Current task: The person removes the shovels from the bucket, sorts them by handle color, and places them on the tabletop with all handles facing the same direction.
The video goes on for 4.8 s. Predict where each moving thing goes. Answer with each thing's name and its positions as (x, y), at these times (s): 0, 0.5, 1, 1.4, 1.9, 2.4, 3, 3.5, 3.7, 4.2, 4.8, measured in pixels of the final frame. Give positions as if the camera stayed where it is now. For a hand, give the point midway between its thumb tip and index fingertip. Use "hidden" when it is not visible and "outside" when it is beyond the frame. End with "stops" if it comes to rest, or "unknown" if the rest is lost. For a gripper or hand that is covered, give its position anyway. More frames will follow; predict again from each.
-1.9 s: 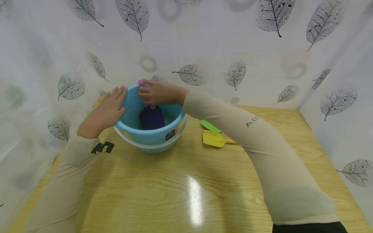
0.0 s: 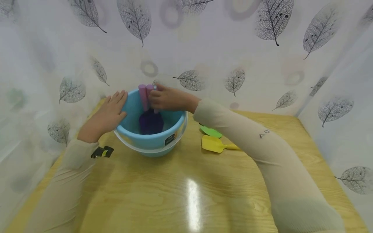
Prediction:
purple shovel with pink handle: (156, 111) (158, 107) (163, 105) (165, 103) (168, 103) (174, 100) (197, 94) (221, 97) (230, 99) (248, 103) (262, 107)
right hand: (154, 106) (164, 95) (173, 94) (176, 94) (180, 94) (186, 93) (208, 90) (232, 93) (241, 95) (260, 101) (276, 108)

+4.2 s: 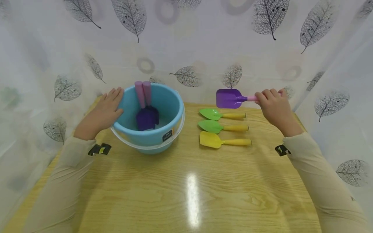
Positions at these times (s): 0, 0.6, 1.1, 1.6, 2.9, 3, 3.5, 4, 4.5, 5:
purple shovel with pink handle: (245, 99) (259, 103) (265, 107) (268, 109) (269, 118) (269, 118) (268, 120) (268, 121) (266, 122) (264, 123)
right hand: (257, 97) (273, 104) (278, 109) (280, 112) (281, 121) (281, 122) (281, 124) (280, 125) (279, 126) (276, 129)

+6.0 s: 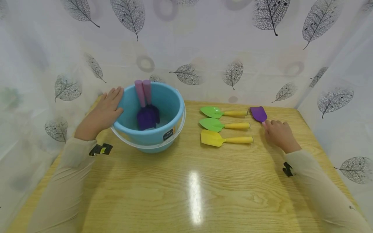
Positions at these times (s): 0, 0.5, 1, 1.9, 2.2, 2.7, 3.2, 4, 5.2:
purple shovel with pink handle: (263, 122) (262, 122) (262, 123) (261, 123) (261, 123) (257, 116) stops
right hand: (267, 126) (265, 129) (265, 131) (265, 126) (265, 124) (266, 117) (261, 105) (225, 88) (174, 82)

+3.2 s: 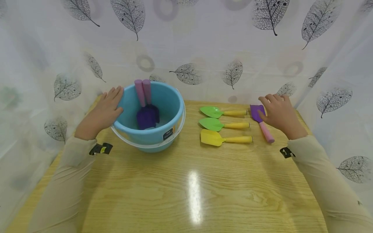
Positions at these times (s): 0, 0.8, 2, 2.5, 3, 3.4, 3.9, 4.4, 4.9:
right hand: (260, 105) (225, 88) (174, 81) (151, 84) (140, 91) (141, 95) (139, 96) (138, 99) (138, 99)

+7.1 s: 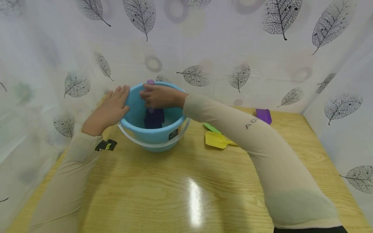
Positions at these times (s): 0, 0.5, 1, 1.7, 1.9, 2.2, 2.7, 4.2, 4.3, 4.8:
purple shovel with pink handle: (152, 111) (154, 109) (159, 106) (160, 100) (163, 98) (169, 94) (181, 92) (223, 90) (226, 90) (239, 93)
right hand: (149, 103) (155, 95) (161, 94) (170, 89) (173, 88) (181, 87) (193, 88) (235, 89) (238, 89) (252, 92)

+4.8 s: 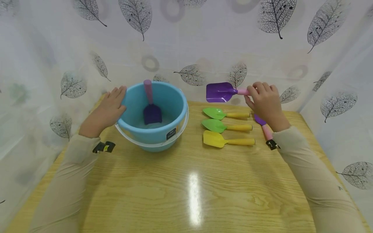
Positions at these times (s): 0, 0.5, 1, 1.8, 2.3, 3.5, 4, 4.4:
purple shovel with pink handle: (235, 92) (245, 92) (256, 94) (271, 100) (277, 104) (286, 112) (289, 115) (290, 117)
right hand: (248, 91) (258, 94) (268, 98) (284, 104) (290, 108) (299, 116) (302, 120) (302, 123)

